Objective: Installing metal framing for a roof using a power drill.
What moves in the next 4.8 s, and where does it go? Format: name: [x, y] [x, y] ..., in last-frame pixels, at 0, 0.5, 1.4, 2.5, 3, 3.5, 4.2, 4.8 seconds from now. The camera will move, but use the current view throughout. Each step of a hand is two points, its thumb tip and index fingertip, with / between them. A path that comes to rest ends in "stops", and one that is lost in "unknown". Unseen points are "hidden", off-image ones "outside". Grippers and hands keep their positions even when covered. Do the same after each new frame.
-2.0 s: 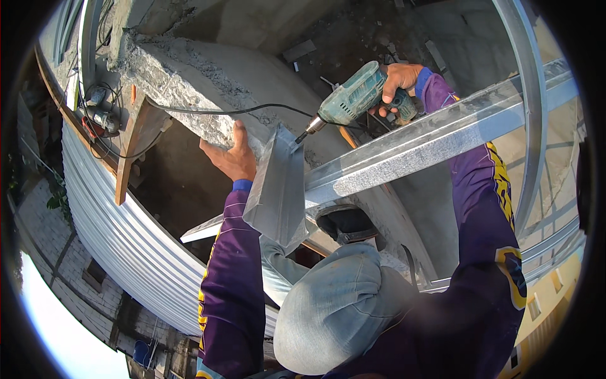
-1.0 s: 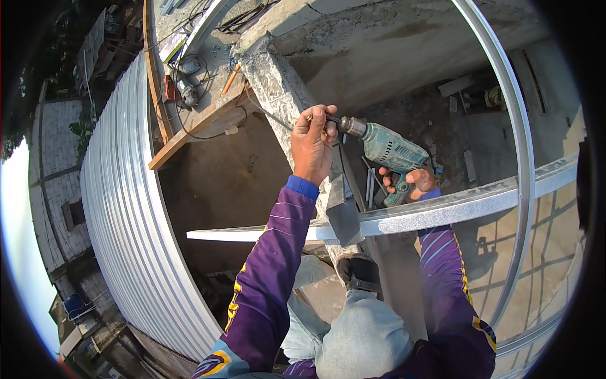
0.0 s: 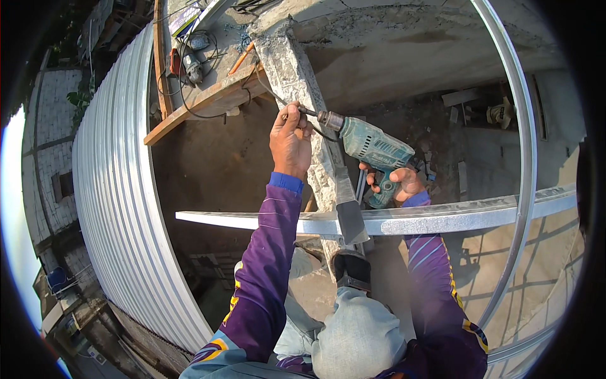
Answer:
teal corded power drill: [373, 147] [392, 146] [416, 176] [422, 186] [428, 178] [419, 169] [414, 167] [411, 165]
left hand: [290, 106]/[296, 103] [280, 57]/[273, 60] [353, 139]/[350, 141] [363, 167]/[359, 175] [365, 175]/[361, 181] [354, 186]/[352, 186] [352, 188]/[346, 180] [349, 187]/[348, 179]
right hand: [394, 176]/[369, 155] [404, 175]/[385, 153] [430, 206]/[426, 191] [448, 200]/[455, 181] [447, 195]/[447, 173] [435, 169]/[425, 170] [429, 167]/[421, 172] [426, 162]/[419, 172]

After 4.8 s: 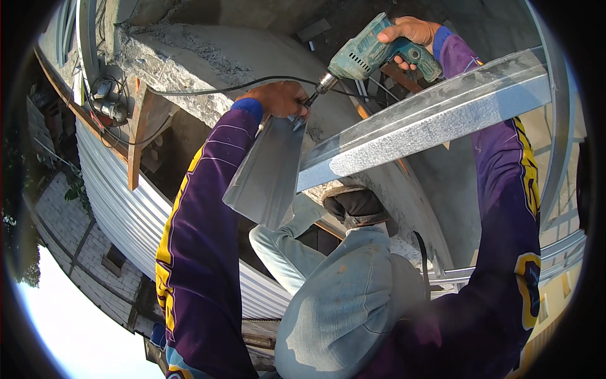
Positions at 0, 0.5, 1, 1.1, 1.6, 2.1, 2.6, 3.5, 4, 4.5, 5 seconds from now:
left hand: [304, 115]/[304, 105] [302, 114]/[301, 106] [302, 114]/[303, 114] [299, 115]/[301, 116] [324, 103]/[312, 111] [322, 102]/[309, 115] [320, 104]/[310, 116] [222, 86]/[187, 107] stops
right hand: [379, 38]/[382, 53] [367, 36]/[373, 50] [369, 38]/[378, 50] [364, 37]/[374, 51] [381, 37]/[382, 48] [377, 39]/[379, 47] [374, 40]/[376, 46] [378, 48]/[377, 52] [378, 49]/[373, 42] [376, 48]/[370, 40] [373, 49]/[366, 41]

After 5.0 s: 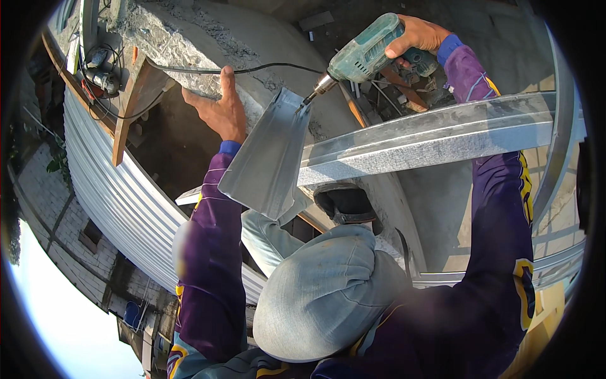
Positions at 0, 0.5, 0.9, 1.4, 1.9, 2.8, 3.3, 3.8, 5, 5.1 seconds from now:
teal corded power drill: [366, 51] [367, 54] [366, 52] [365, 53] [363, 55] [362, 53] [359, 62] [357, 67] [422, 66] [431, 66]
right hand: [388, 55]/[381, 45] [386, 55]/[380, 45] [382, 50]/[376, 44] [382, 54]/[375, 43] [380, 54]/[373, 40] [380, 58]/[372, 44] [376, 59]/[370, 47] [371, 65]/[366, 58] [441, 73]/[433, 71] [448, 78]/[441, 75]

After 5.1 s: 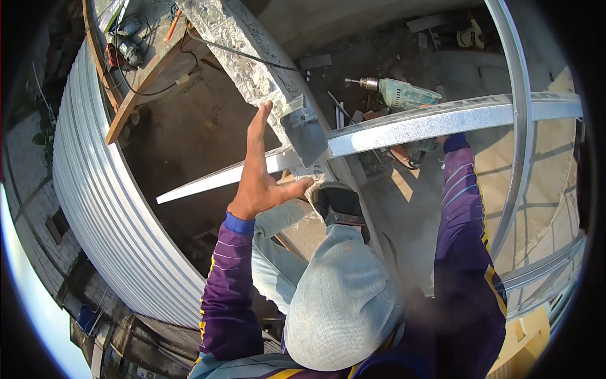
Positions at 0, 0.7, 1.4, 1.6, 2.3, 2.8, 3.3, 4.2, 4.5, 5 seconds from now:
teal corded power drill: [406, 95] [381, 123] [392, 143] [387, 144] [390, 150] [382, 155] [377, 154] [382, 158] [383, 169] [412, 184]
left hand: [299, 165]/[250, 102] [308, 139]/[277, 108] [276, 173]/[262, 138] [264, 174]/[261, 148] [252, 169]/[257, 148] [246, 170]/[249, 154] [245, 165]/[246, 152] [245, 161]/[244, 148] [248, 166]/[248, 152] [262, 169]/[244, 143]
right hand: [420, 103]/[414, 102] [392, 130]/[388, 129] [403, 152]/[398, 152] [397, 154]/[392, 154] [393, 159]/[391, 162] [384, 164]/[382, 167] [378, 165]/[377, 166] [381, 168]/[379, 167] [384, 179]/[381, 178] [417, 204]/[413, 192]

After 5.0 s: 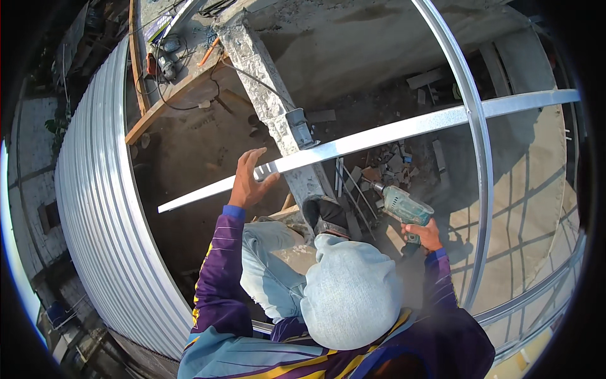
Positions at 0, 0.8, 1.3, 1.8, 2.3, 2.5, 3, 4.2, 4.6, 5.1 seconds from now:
teal corded power drill: [405, 207] [399, 163] [377, 182] [392, 185] [390, 186] [390, 178] [374, 106] [236, 30] [135, 105] [155, 146]
left hand: [275, 176]/[264, 151] [333, 195]/[332, 187] [392, 179]/[387, 181] [396, 201]/[385, 180] [391, 211]/[381, 180] [392, 207]/[377, 174] [263, 94]/[268, 89] [198, 21]/[208, 19] [98, 134]/[110, 108] [113, 168]/[128, 134]
right hand: [410, 224]/[406, 215] [394, 182]/[401, 172] [382, 211]/[394, 186] [469, 172]/[494, 154] [399, 197]/[400, 187] [390, 183]/[381, 175] [366, 112]/[370, 105] [391, 196]/[385, 179] [476, 158]/[499, 139] [474, 158]/[486, 149]

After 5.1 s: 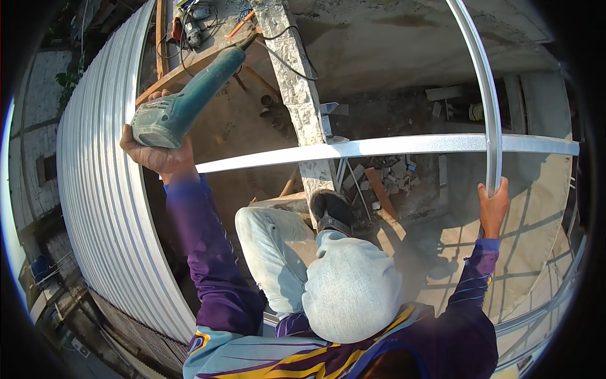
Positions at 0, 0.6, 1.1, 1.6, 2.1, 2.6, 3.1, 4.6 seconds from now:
teal corded power drill: [172, 114] [140, 100] [86, 90] hidden outside [501, 11] [485, 146] [461, 128]
left hand: [124, 131]/[145, 97] [80, 79]/[104, 62] unknown
right hand: [483, 185]/[496, 178] [470, 194]/[485, 187] [454, 189]/[470, 182] [454, 188]/[466, 182] [453, 193]/[463, 184] [456, 176]/[460, 168] [460, 165]/[461, 161] [339, 331]/[342, 336]

